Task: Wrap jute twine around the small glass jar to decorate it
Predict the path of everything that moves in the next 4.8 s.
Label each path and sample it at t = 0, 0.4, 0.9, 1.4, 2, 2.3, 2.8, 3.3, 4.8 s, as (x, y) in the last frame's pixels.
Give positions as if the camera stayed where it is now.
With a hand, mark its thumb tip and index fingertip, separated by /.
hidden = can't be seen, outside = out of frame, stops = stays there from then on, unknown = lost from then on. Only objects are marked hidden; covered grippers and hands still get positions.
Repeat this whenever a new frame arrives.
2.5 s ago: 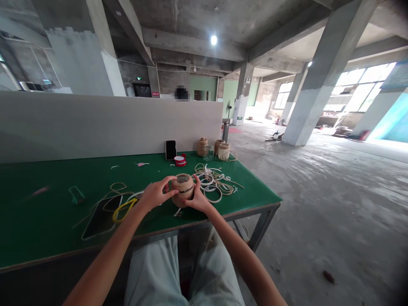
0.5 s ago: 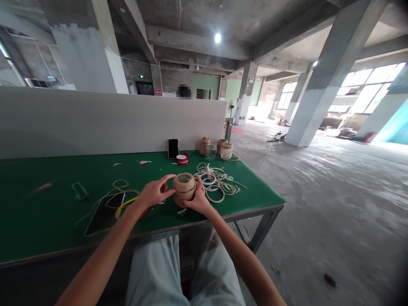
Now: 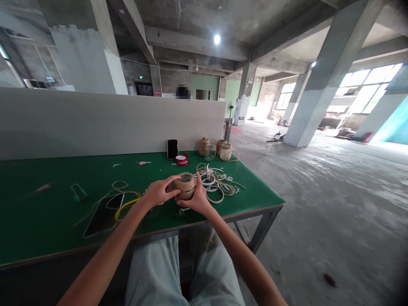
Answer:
yellow and red scissors: (127, 207) (127, 207) (127, 207) (127, 207) (127, 207) (127, 207) (146, 207) (109, 199) (116, 192)
jute twine strand: (120, 186) (121, 188) (126, 189) (127, 189) (127, 189) (128, 189) (128, 189) (128, 189) (144, 186)
left hand: (179, 191)/(180, 178) (177, 190)/(177, 175) (176, 187)/(175, 180) (174, 187)/(173, 186) (172, 185)/(170, 190) (165, 185)/(165, 184) (141, 210)/(139, 210) (107, 197)/(97, 202) (181, 190)/(182, 182)
right hand: (179, 203)/(199, 173) (186, 198)/(198, 172) (188, 197)/(197, 173) (189, 198)/(197, 174) (184, 190)/(183, 174) (182, 189)/(178, 179) (184, 188)/(177, 178) (187, 189)/(181, 179) (189, 190)/(187, 172)

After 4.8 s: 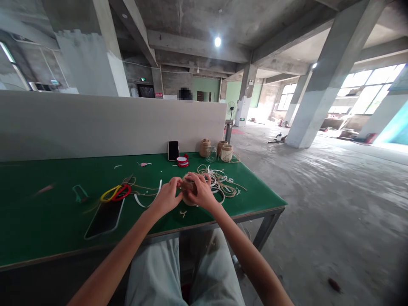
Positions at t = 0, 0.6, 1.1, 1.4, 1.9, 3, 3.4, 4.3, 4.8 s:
right hand: (189, 192)/(187, 174) (191, 193)/(197, 174) (189, 198)/(205, 174) (191, 201)/(204, 173) (189, 198)/(202, 176) unknown

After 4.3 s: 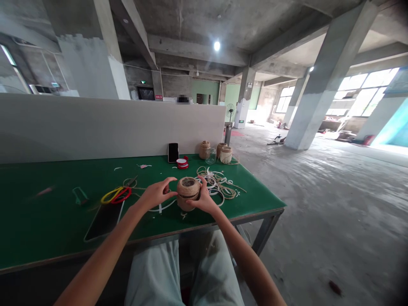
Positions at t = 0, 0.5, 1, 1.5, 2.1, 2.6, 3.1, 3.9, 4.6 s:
jute twine strand: (138, 189) (139, 189) (139, 189) (139, 189) (139, 189) (139, 189) (139, 189) (143, 197) (140, 196)
left hand: (177, 193)/(177, 181) (177, 191)/(179, 180) (178, 191)/(179, 180) (180, 194)/(179, 182) (177, 192)/(178, 181) (178, 192)/(179, 181) (181, 192)/(183, 180) (190, 195)/(186, 185) (182, 194)/(181, 184)
right hand: (188, 202)/(197, 177) (190, 201)/(195, 177) (179, 206)/(201, 181) (187, 205)/(199, 177) (189, 210)/(206, 178) (188, 205)/(201, 179) (186, 212)/(204, 179) (185, 203)/(206, 184) (190, 200)/(202, 181)

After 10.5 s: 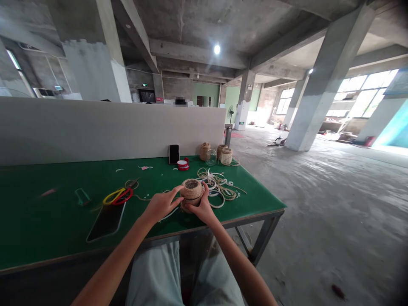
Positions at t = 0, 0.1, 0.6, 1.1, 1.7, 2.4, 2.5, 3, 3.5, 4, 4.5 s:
left hand: (181, 199)/(182, 187) (181, 198)/(182, 186) (184, 197)/(185, 182) (190, 197)/(187, 185) (179, 194)/(180, 181) (185, 195)/(187, 184) (187, 196)/(188, 185) (189, 196)/(188, 185) (189, 195)/(188, 185) (189, 196)/(188, 185) (183, 192)/(181, 189)

